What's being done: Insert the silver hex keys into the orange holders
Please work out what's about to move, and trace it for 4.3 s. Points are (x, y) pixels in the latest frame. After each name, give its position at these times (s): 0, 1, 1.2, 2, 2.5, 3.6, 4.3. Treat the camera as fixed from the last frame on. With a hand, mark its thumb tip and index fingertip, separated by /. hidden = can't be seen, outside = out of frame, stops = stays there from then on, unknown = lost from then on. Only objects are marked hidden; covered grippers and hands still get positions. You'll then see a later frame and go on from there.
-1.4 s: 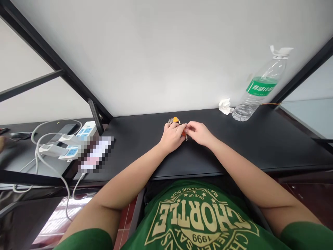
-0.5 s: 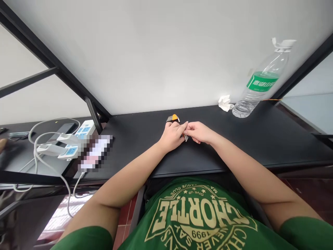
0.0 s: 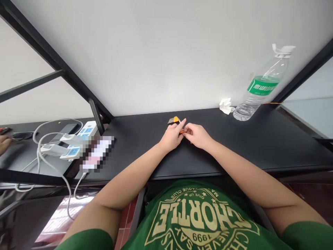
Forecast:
orange hex key holder: (176, 119) (177, 120) (176, 120) (176, 131) (180, 131) (177, 130) (181, 131)
orange holder with hex keys: (182, 132) (195, 124) (199, 121) stops
largest silver hex key: hidden (180, 122) (179, 122) (185, 132) hidden hidden hidden
left hand: (182, 133)/(187, 120) (181, 126)/(179, 116) (178, 124)/(175, 118) (177, 137)/(177, 128) (181, 137)/(183, 129) (179, 135)/(179, 126) (183, 136)/(184, 130)
right hand: (185, 134)/(186, 135) (193, 129)/(192, 121) (198, 124)/(197, 115) (192, 134)/(191, 133) (185, 136)/(184, 134) (193, 136)/(190, 137) (186, 132)/(185, 131)

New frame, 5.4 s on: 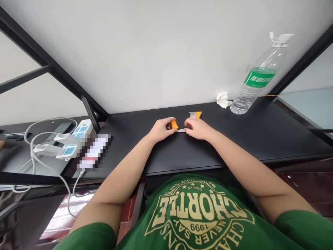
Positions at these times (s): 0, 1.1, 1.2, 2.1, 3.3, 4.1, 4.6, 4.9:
left hand: (176, 131)/(176, 120) (176, 131)/(176, 122) (176, 131)/(176, 122) (178, 132)/(179, 122) (181, 134)/(182, 124) (177, 132)/(177, 122) (178, 131)/(176, 121) (181, 134)/(180, 121)
right hand: (186, 130)/(186, 128) (188, 133)/(188, 131) (188, 133)/(188, 131) (191, 125)/(189, 123) (183, 126)/(183, 128) (195, 128)/(194, 128) (187, 132)/(185, 132) (184, 126)/(182, 124)

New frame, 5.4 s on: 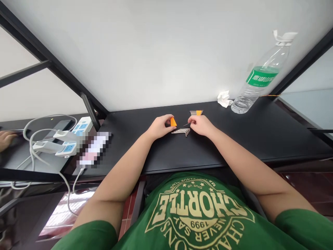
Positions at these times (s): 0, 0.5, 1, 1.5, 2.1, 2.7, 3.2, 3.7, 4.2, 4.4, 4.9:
orange hex key holder: (173, 122) (172, 122) (171, 122) (171, 123) (175, 124) (173, 121) (173, 123) (175, 124) (179, 126) (175, 122) (177, 124)
largest silver hex key: (180, 133) (180, 133) (182, 130) (184, 127) (181, 125) (176, 126) (175, 128) (179, 128) (182, 130) (180, 125) (179, 130)
left hand: (175, 128)/(174, 118) (175, 127)/(174, 118) (172, 127)/(173, 117) (173, 128)/(173, 119) (177, 131)/(176, 121) (174, 127)/(175, 117) (173, 129)/(176, 118) (176, 130)/(177, 119) (180, 132)/(182, 123) (178, 128)/(177, 116) (177, 130)/(180, 119)
right hand: (193, 125)/(188, 125) (185, 133)/(185, 131) (190, 125)/(190, 125) (190, 127)/(188, 128) (184, 126)/(181, 126) (190, 127)/(191, 128) (189, 132)/(189, 132) (187, 124)/(185, 127) (188, 123)/(184, 123) (189, 124)/(188, 126) (183, 127)/(183, 131)

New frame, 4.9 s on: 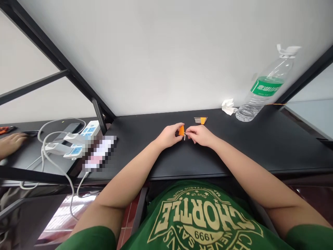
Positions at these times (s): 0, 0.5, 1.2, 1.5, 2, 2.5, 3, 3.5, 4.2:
medium silver hex key: hidden (192, 134) (186, 131) (186, 131) (185, 131) (187, 129) hidden hidden hidden
right hand: (187, 133)/(187, 137) (197, 136)/(198, 138) (193, 133)/(191, 136) (191, 132)/(188, 134) (191, 132)/(186, 134) (188, 128)/(189, 129) (199, 128)/(198, 130) (198, 131)/(198, 134) (192, 131)/(189, 134)

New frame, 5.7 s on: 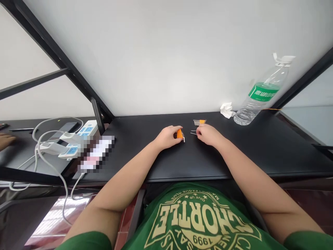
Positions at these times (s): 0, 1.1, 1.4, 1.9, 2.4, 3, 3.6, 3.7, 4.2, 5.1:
thin silver hex key: (194, 134) (186, 132) (187, 133) (185, 132) (187, 132) hidden hidden hidden hidden hidden
thin silver hex key: hidden hidden hidden hidden hidden (196, 130) (195, 132) (195, 134) (186, 133) hidden
right hand: (199, 134)/(199, 136) (192, 131)/(191, 135) (192, 131)/(189, 135) (190, 134)/(186, 136) (187, 131)/(188, 131) (203, 130)/(202, 132) (200, 134)/(200, 136) (200, 139)/(201, 138) (192, 133)/(190, 135) (192, 128)/(192, 129)

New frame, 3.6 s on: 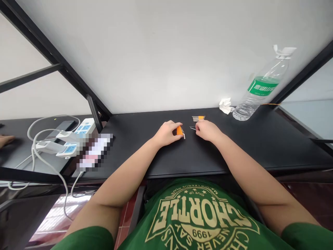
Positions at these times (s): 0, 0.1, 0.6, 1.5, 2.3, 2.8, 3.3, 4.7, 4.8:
orange hex key holder: (180, 131) (179, 131) (180, 133) (181, 132) (180, 132) (182, 133) (184, 133) (177, 125) (175, 124)
largest silver hex key: (184, 136) (184, 137) (184, 138) (186, 137) (185, 137) (186, 139) (189, 139) (180, 128) (179, 128)
thin silver hex key: (193, 128) (194, 131) (185, 130) hidden hidden hidden hidden hidden hidden
smallest silver hex key: hidden (193, 127) hidden hidden (189, 130) (185, 128) hidden hidden hidden
left hand: (181, 136)/(183, 125) (181, 136)/(183, 125) (181, 136)/(184, 126) (183, 137)/(185, 126) (181, 136)/(181, 126) (181, 138)/(183, 130) (185, 138)/(186, 128) (178, 128)/(179, 118) (176, 127)/(177, 116)
right hand: (198, 131)/(198, 132) (199, 136)/(199, 135) (191, 130)/(188, 132) (191, 125)/(191, 126) (191, 131)/(190, 132) (189, 129)/(187, 133) (185, 128)/(188, 129) (202, 122)/(199, 117) (199, 124)/(196, 121)

